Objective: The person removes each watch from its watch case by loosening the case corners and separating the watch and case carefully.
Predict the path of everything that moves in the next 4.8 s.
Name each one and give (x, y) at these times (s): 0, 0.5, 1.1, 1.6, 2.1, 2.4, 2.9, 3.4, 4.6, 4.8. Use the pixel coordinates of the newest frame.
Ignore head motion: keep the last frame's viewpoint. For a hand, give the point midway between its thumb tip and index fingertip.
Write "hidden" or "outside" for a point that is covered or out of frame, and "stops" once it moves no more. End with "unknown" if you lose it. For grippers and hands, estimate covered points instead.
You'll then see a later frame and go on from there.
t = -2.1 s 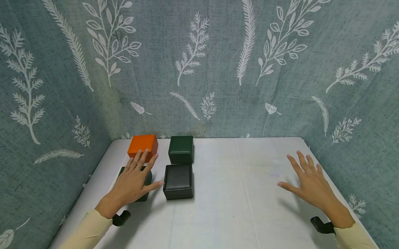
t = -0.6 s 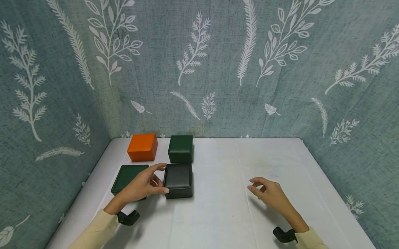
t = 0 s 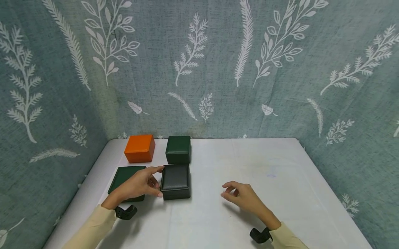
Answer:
black watch case: (176, 181) (176, 181) (176, 181) (176, 181) (176, 181) (177, 181) (191, 180) (210, 180) (227, 187) (227, 187)
left hand: (159, 178) (159, 178) (159, 176) (159, 176) (160, 177) (162, 177) (174, 176) (193, 176) (212, 184) (212, 185)
right hand: (217, 190) (203, 190) (189, 192) (183, 192) (182, 188) (183, 190) (197, 190) (216, 190) (232, 199) (232, 198)

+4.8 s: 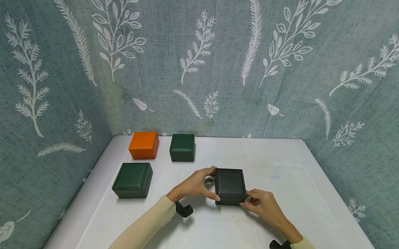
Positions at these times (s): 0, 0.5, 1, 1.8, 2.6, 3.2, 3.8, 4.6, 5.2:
right hand: (236, 198) (239, 194) (239, 184) (236, 184) (235, 182) (236, 179) (236, 176) (235, 173) (235, 171)

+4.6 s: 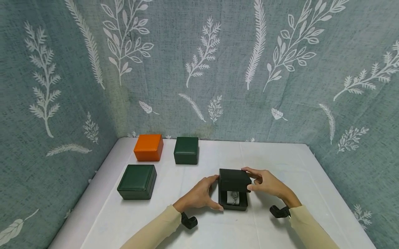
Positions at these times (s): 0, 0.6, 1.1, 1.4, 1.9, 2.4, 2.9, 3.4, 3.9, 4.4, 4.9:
right hand: (239, 176) (239, 174) (239, 170) (248, 175) (240, 168) (240, 166) (243, 169) (242, 182) (239, 189) stops

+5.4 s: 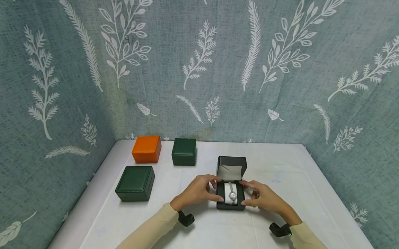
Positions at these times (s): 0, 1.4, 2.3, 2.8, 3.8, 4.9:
left hand: (217, 189) (222, 191) (217, 198) (218, 196) (220, 194) (223, 188)

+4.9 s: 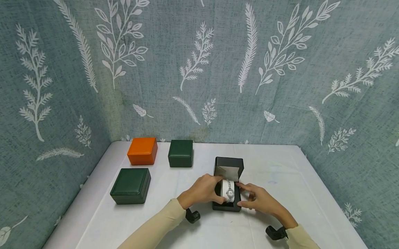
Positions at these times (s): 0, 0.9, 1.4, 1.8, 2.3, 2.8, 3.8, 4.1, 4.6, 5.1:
silver wristwatch: (230, 192) (228, 190) (231, 190) (233, 191) (234, 189) (235, 188) stops
right hand: (232, 192) (232, 192) (229, 186) stops

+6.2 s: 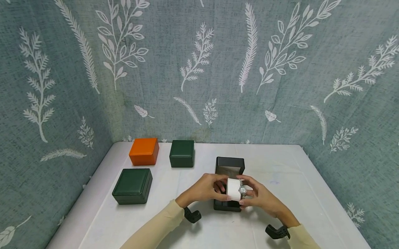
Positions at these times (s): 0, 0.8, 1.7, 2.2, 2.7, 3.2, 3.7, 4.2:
silver wristwatch: (243, 190) (247, 190) (261, 191) (264, 192) (265, 192) (265, 190) (260, 192) (260, 193)
right hand: (233, 187) (238, 187) (252, 188) (257, 189) stops

